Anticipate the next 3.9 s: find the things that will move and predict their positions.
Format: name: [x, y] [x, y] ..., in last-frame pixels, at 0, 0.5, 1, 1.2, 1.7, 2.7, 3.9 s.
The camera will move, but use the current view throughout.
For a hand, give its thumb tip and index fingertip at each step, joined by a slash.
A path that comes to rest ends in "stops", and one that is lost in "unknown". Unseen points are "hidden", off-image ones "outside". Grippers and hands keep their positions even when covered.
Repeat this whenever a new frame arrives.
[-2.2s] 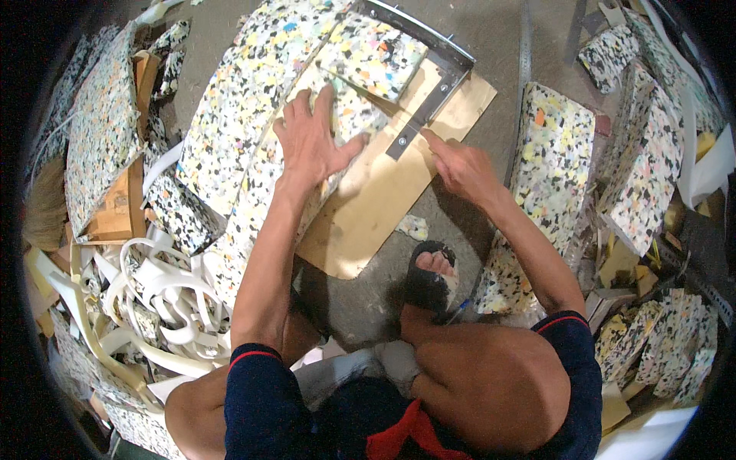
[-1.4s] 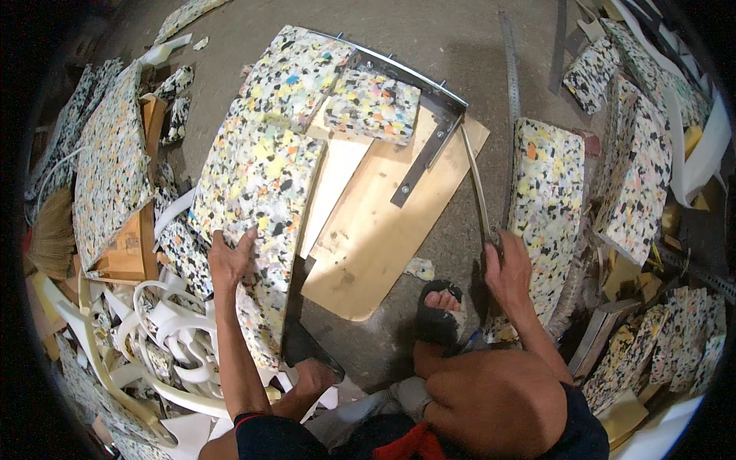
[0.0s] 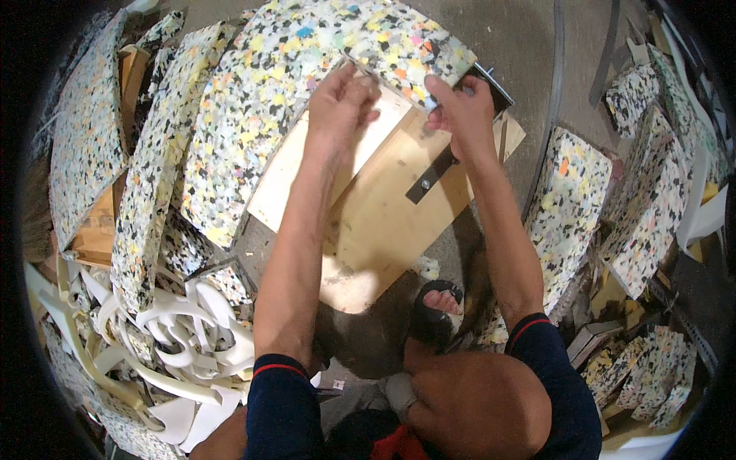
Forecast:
long knife with wooden handle: [503, 147] [503, 147] [488, 222] [491, 226] [518, 237] [423, 141] [322, 252]
small square speckled foam block: [412, 58] [327, 164] [335, 139] [338, 143] [325, 188] [317, 190] [324, 177]
left hand: [369, 77]/[356, 70] [319, 161]/[311, 112] [317, 172]/[287, 171] [319, 170]/[285, 166] [280, 172]/[281, 153] [308, 215]/[330, 178] [347, 172]/[340, 144]
right hand: [427, 78]/[453, 80] [486, 259]/[509, 235] [471, 283]/[490, 269] [475, 282]/[489, 272] [480, 287]/[489, 278] [399, 202]/[417, 207] [298, 301]/[328, 292]

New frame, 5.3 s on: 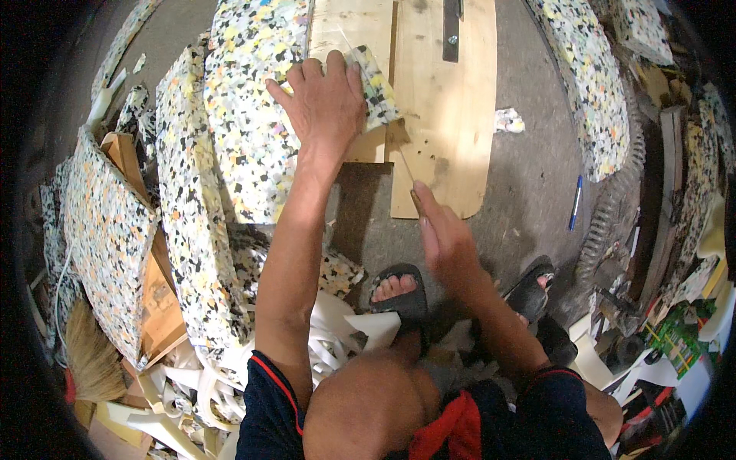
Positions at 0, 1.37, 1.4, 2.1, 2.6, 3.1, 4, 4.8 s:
long knife with wooden handle: [393, 136] [388, 133] [394, 143] [389, 131] [387, 133] [397, 169] [522, 144] [522, 144]
left hand: [351, 69]/[336, 63] [345, 73]/[332, 70] [345, 73]/[332, 70] [348, 68]/[333, 65] [347, 68]/[332, 63] [344, 68]/[324, 54] [318, 80]/[302, 76] [332, 84]/[297, 80]
right hand: [423, 220]/[421, 178] [413, 202]/[411, 163] [418, 213]/[416, 175] [413, 200]/[411, 161] [411, 203]/[410, 164] [421, 237]/[419, 202] [392, 117]/[400, 108] [376, 107]/[387, 99]

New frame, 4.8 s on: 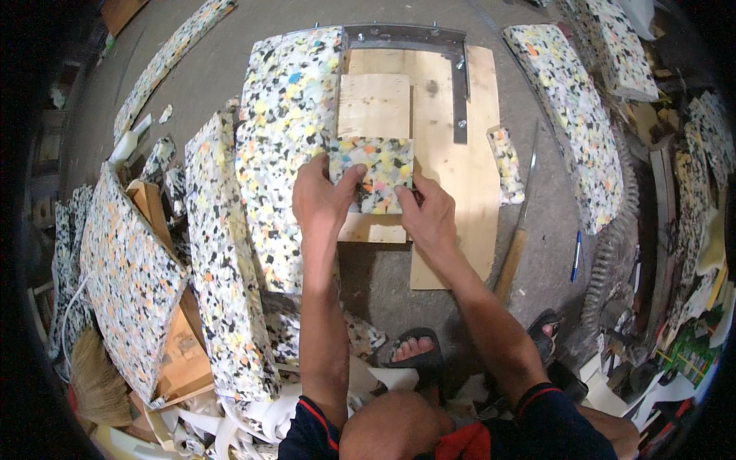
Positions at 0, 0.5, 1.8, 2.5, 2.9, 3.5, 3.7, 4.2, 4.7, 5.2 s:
long knife with wooden handle: [524, 213] [526, 205] [454, 260] [455, 262] [442, 238] [453, 243] [469, 251] [479, 250] [457, 229] [510, 247]
small square speckled foam block: [370, 175] [375, 176] [414, 205] [423, 210] [418, 208] [418, 207] [423, 208] [425, 210] [417, 200] [427, 209]
left hand: [357, 169]/[324, 161] [369, 169]/[334, 168] [386, 225]/[372, 190] [385, 235]/[390, 203] [380, 232]/[384, 199] [379, 233]/[382, 197] [383, 233]/[386, 196] [387, 229]/[395, 188] [380, 224]/[405, 193] [392, 225]/[416, 197]
right hand: [396, 190]/[405, 181] [500, 276]/[528, 253] [512, 356]/[514, 314] [508, 348]/[514, 305] [504, 314]/[503, 266] [514, 312]/[512, 266] [534, 320]/[533, 274] [554, 314]/[546, 270] [529, 280]/[516, 236] [586, 311]/[582, 268]

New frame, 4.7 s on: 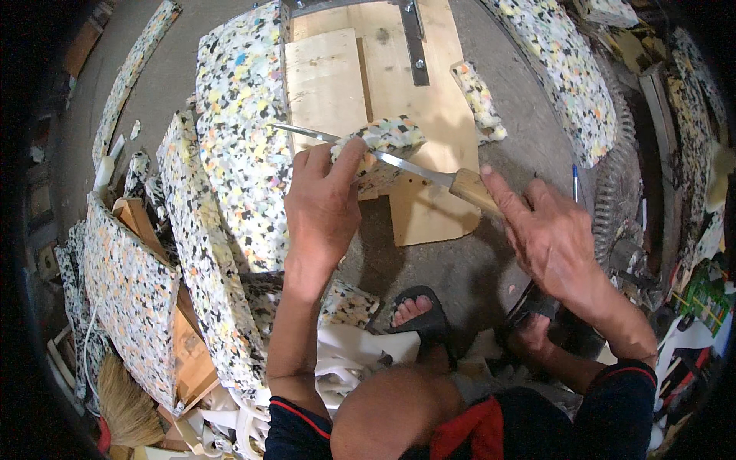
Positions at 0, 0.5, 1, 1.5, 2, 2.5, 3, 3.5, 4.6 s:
long knife with wooden handle: [408, 168] [491, 183] [547, 118] [527, 140] stops
small square speckled foam block: [377, 149] [388, 157] [373, 150] [432, 286] [419, 278] stops
narrow speckled foam offcut: [477, 101] [477, 101] [477, 101] [473, 94] [484, 116] [518, 119] hidden hidden hidden
thin foam sliver: hidden hidden hidden [416, 271] [383, 230] [378, 204] [378, 228] hidden hidden
glue spray gun with coiled hose: hidden hidden hidden hidden hidden hidden hidden [586, 253] [611, 255]
left hand: [341, 182]/[358, 144] [353, 181]/[370, 145] [363, 169]/[346, 140] [426, 284]/[435, 267] [390, 230]/[385, 216] [371, 193]/[368, 190] [381, 227]/[378, 216] [262, 179]/[264, 167] [322, 172]/[311, 164]
right hand: [519, 221]/[493, 172] [591, 252]/[580, 202] [580, 205]/[592, 170] [469, 114]/[485, 92] [493, 135]/[494, 114] [520, 132]/[526, 118] [254, 340]/[245, 310] [600, 258]/[603, 237] [640, 258]/[631, 256]

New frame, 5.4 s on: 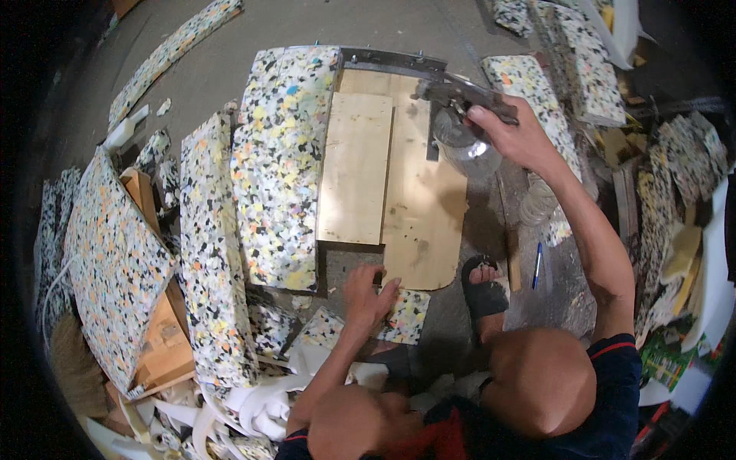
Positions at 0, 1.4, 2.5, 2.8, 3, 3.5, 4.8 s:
glue spray gun with coiled hose: [462, 113] [446, 92] [443, 96] [442, 96] [442, 95] [448, 86] [450, 84]
left hand: [393, 282]/[378, 268] [390, 323]/[362, 311] stops
right hand: [464, 111]/[466, 116] [436, 93]/[448, 94] [431, 103]/[450, 103] [431, 100]/[450, 100] [433, 100]/[451, 102] [440, 84]/[455, 91] [440, 79]/[449, 88]

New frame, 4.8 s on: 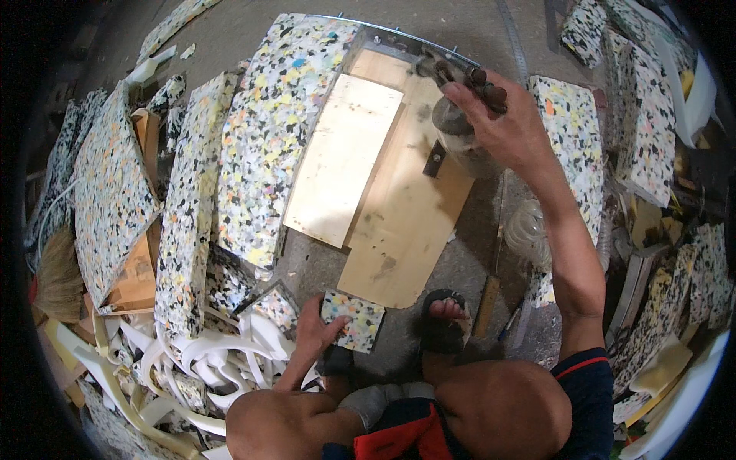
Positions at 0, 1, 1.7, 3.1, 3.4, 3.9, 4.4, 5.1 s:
small square speckled foam block: [351, 321] [349, 321] [379, 314] [365, 184] [389, 154] [394, 73] [392, 64] [388, 58]
glue spray gun with coiled hose: [460, 98] [490, 133] [492, 114] hidden hidden hidden hidden hidden
left hand: [346, 320]/[323, 297] [344, 319]/[323, 296] [363, 309]/[352, 281] [334, 181]/[333, 138] [361, 139]/[361, 110] [323, 59]/[325, 52] [331, 66]/[325, 56] [348, 79]/[344, 58]
right hand: [444, 90]/[461, 102] [478, 125]/[496, 133] [475, 111]/[490, 117] [525, 358]/[530, 358] [445, 208]/[467, 180] [414, 71]/[434, 73] [411, 60]/[431, 62] [406, 58]/[429, 59]

